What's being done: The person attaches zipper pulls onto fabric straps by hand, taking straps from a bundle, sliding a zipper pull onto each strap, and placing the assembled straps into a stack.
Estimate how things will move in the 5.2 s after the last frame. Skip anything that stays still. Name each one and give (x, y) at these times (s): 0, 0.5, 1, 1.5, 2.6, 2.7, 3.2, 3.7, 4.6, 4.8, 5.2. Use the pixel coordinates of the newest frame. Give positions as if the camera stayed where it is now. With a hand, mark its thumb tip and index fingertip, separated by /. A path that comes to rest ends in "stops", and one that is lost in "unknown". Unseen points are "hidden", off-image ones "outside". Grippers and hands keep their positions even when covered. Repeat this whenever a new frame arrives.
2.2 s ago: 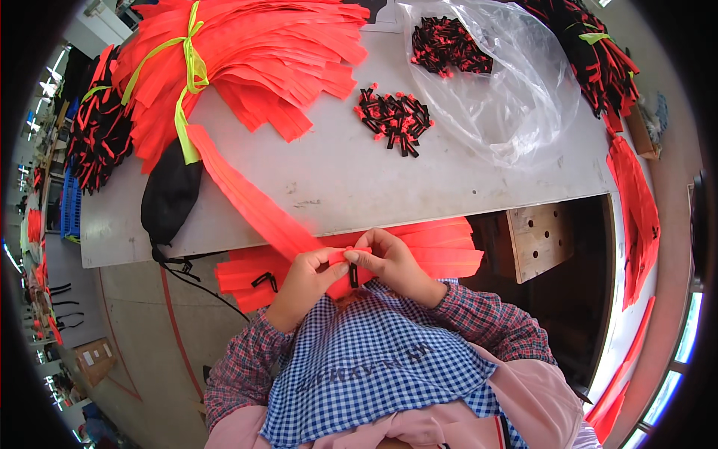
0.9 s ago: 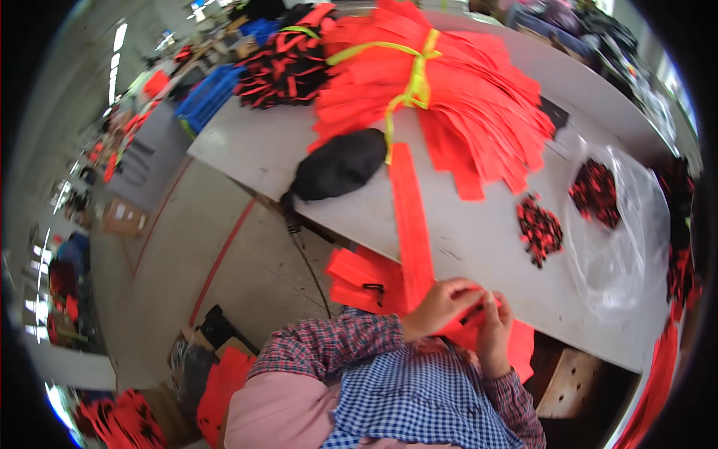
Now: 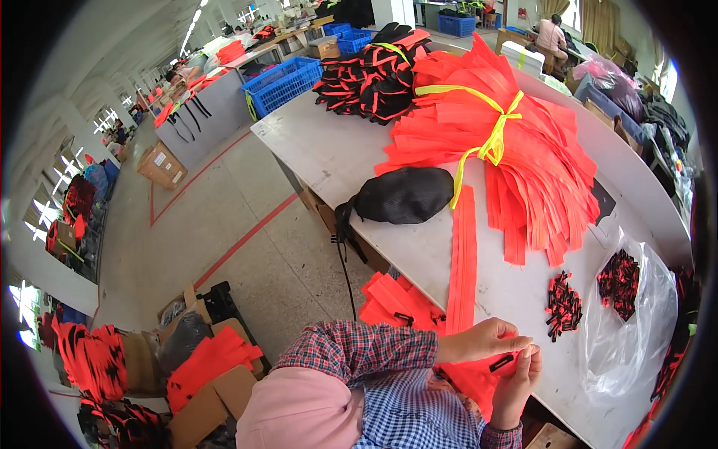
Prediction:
red fabric zipper strap: (462, 290) (455, 296) (452, 293) (444, 296) (525, 339) (523, 333) (465, 338) (465, 343) (479, 351) (481, 355) (486, 366)
black and red zipper pull: (501, 363) (512, 364) (520, 350) (521, 346) (537, 358) (555, 360) (511, 370) (456, 377) stops
left hand: (528, 343)/(506, 354) (526, 347)/(509, 352) (533, 335)/(532, 330) (535, 329)/(527, 328) (478, 344)/(491, 329) (468, 328)/(480, 314) (413, 246)/(421, 234) (461, 267)/(461, 254) (495, 343)/(515, 320) (494, 343)/(506, 328) (490, 355)/(502, 353)
right hand: (529, 349)/(519, 354) (536, 341)/(527, 345) (542, 334)/(533, 333) (535, 335)/(527, 341) (646, 348)/(645, 335) (648, 363)/(651, 352) (553, 404)/(558, 409) unknown

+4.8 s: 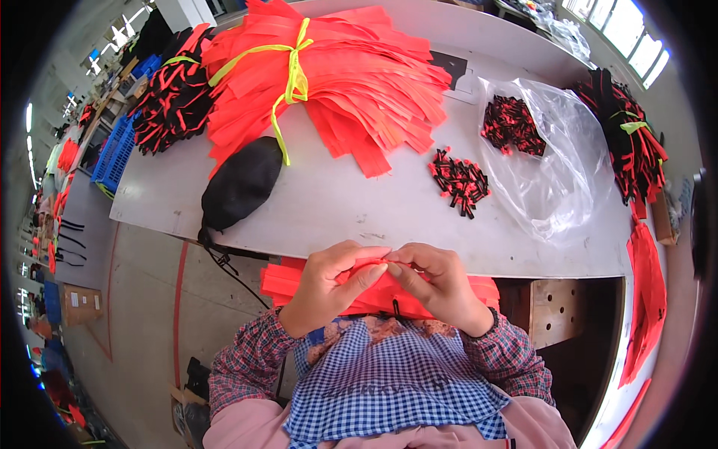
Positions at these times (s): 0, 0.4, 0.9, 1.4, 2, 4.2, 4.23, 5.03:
red fabric zipper strap: (376, 294) (398, 296) (405, 280) (388, 270) (378, 284) (361, 279) (362, 283) (386, 293)
black and red zipper pull: hidden hidden hidden (442, 197) (417, 259) (368, 264) (369, 265) (371, 294)
left hand: (382, 275)/(383, 252) (393, 284)/(402, 276) (393, 274)/(399, 263) (383, 252)/(382, 241) (379, 253)/(378, 242) (356, 258)/(358, 246) (357, 258)/(360, 247) (363, 273)/(376, 252)
right hand: (393, 270)/(389, 262) (404, 256)/(393, 269) (447, 200)/(446, 193) (446, 188)/(449, 188) (426, 238)/(421, 228) (383, 244)/(377, 240) (379, 255)/(374, 249) (387, 277)/(381, 277)

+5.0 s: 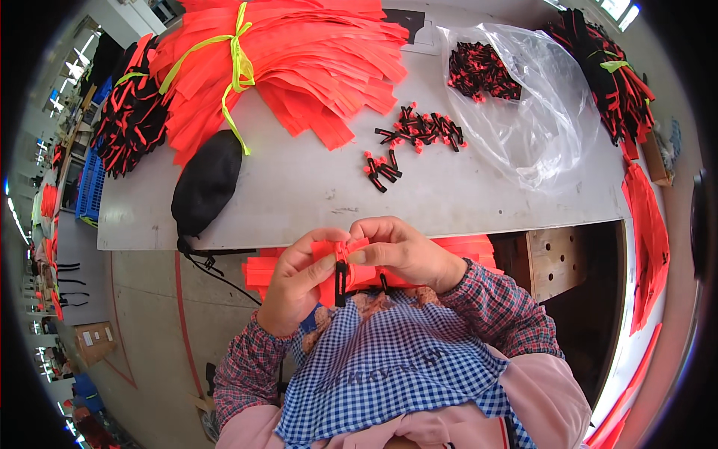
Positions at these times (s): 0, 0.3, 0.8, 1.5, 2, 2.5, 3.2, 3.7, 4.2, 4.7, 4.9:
red fabric zipper strap: (357, 275) (356, 278) (345, 279) (355, 278) (350, 276) (351, 274) (413, 216) (389, 251) (366, 273) stops
black and red zipper pull: (384, 282) (384, 282) (384, 282) (384, 282) (384, 282) (384, 282) (336, 286) (302, 288) (314, 286) (325, 285) (325, 285)
black and red zipper pull: (341, 278) (338, 283) (354, 274) (350, 280) (350, 276) (369, 265) (335, 279) (314, 287) (323, 286) (330, 285) (330, 285)
small bunch of black and red zipper pulls: (381, 169) (381, 169) (381, 169) (381, 169) (381, 169) (381, 169) (381, 169) (381, 169) (377, 166) (417, 141) (418, 148)
left hand: (328, 257)/(340, 231) (334, 258)/(349, 239) (343, 268)/(346, 243) (344, 278)/(353, 265) (352, 279)/(356, 263) (354, 268)/(359, 252) (368, 282)/(373, 262) (311, 275)/(308, 262) (328, 300)/(340, 275) (312, 198)/(316, 174) (302, 96)/(302, 81)
right hand: (354, 258)/(348, 259) (352, 257)/(352, 261) (361, 264)/(351, 249) (359, 293)/(353, 272) (361, 286)/(360, 270) (366, 263)/(363, 254) (581, 55)/(553, 40) (552, 203)/(544, 210) (389, 194)/(380, 178) (413, 162)/(405, 150) (417, 169)/(412, 153)

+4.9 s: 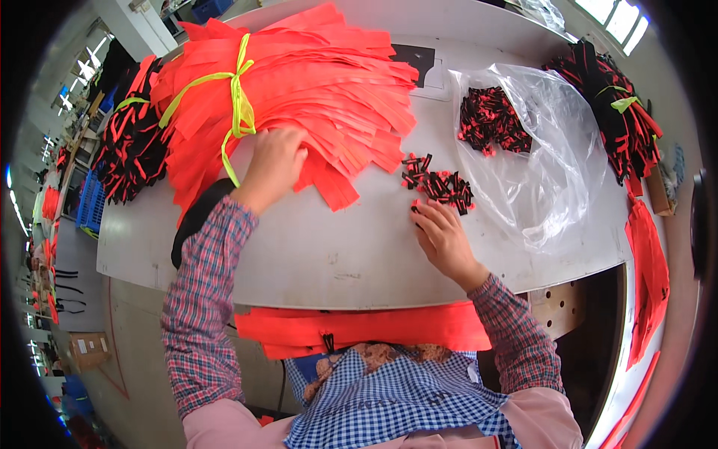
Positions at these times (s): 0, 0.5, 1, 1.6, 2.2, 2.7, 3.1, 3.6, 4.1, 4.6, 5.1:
red fabric zipper strap: hidden hidden (314, 208) (305, 303) (313, 311) (311, 301) (310, 296) (318, 306) (321, 311) (319, 304) (316, 310)
black and red zipper pull: hidden hidden hidden hidden hidden hidden (425, 210) (438, 323) (386, 337) (374, 346) (375, 352)
left hand: (302, 154)/(302, 136) (326, 82)/(317, 74) (340, 219)/(332, 212) (356, 335)/(358, 321) (375, 343)/(379, 336) (360, 335)/(358, 323) (359, 331)/(356, 319) (370, 336)/(369, 323) (375, 342)/(379, 330) (367, 336)/(370, 315) (364, 340)/(373, 315)
right hand: (420, 234)/(417, 218) (442, 265)/(441, 251) (418, 231)/(420, 204) (371, 329)/(370, 320) (377, 309)/(375, 319) (413, 216)/(416, 211) (418, 210)/(419, 206) (449, 323)/(443, 315) (393, 341)/(385, 329) (390, 341)/(380, 333) (387, 337)/(388, 340)

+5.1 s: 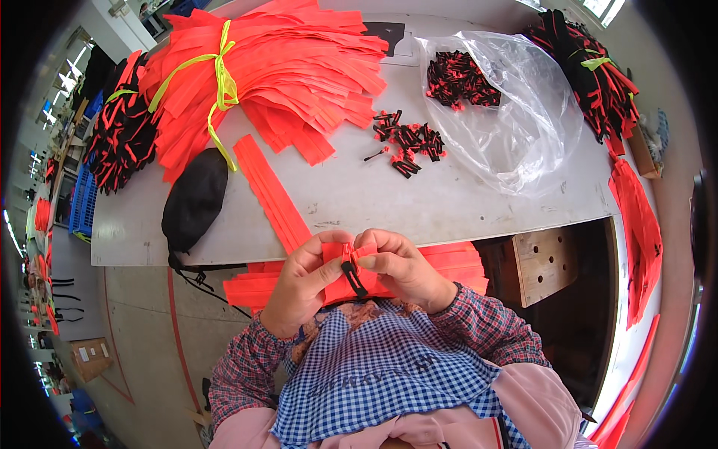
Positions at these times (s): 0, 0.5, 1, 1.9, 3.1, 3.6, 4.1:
red fabric zipper strap: (293, 232) (294, 227) (294, 237) (291, 236) (263, 252) (348, 192) (345, 209)
black and red zipper pull: (352, 275) (352, 276) (351, 277) (348, 277) hidden (368, 196) (450, 214)
left hand: (340, 261)/(348, 238) (347, 272)/(347, 240) (343, 282)/(345, 268) (350, 283)/(351, 269) (360, 274)/(356, 261) (325, 223)/(317, 210) (252, 229)/(253, 210)
right hand: (363, 258)/(364, 262) (356, 262)/(352, 258) (353, 289)/(348, 266) (356, 288)/(352, 272) (354, 224)/(359, 193) unknown

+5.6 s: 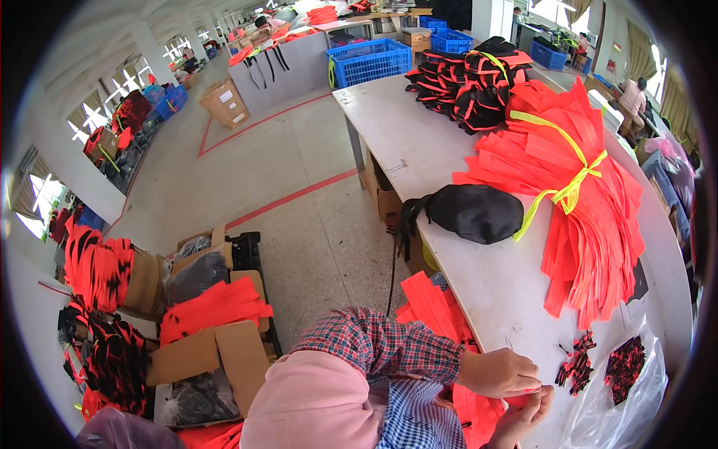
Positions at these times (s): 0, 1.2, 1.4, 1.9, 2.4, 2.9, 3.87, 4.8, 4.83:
red fabric zipper strap: (485, 410) (511, 387) (512, 389) (513, 392) (512, 406) (507, 403) (506, 402) (512, 400) (512, 400)
black and red zipper pull: (570, 352) (570, 352) (571, 343) (562, 403) (547, 407) (545, 393) (542, 391) (537, 383) (538, 383)
left hand: (524, 392)/(535, 384) (519, 368)/(530, 364) (522, 367)/(530, 363) (526, 372)/(534, 368) (524, 388)/(535, 384) (526, 387)/(533, 382) (520, 384)/(527, 380) (535, 364)/(544, 358) (536, 366)/(546, 358)
right hand: (538, 390)/(529, 388) (572, 358)/(573, 358) (569, 352)/(570, 355) (568, 390)/(567, 392) (548, 391)/(538, 389) (544, 386)/(535, 383) (539, 385)/(531, 385) (538, 394)/(535, 387) (537, 393)/(535, 387)

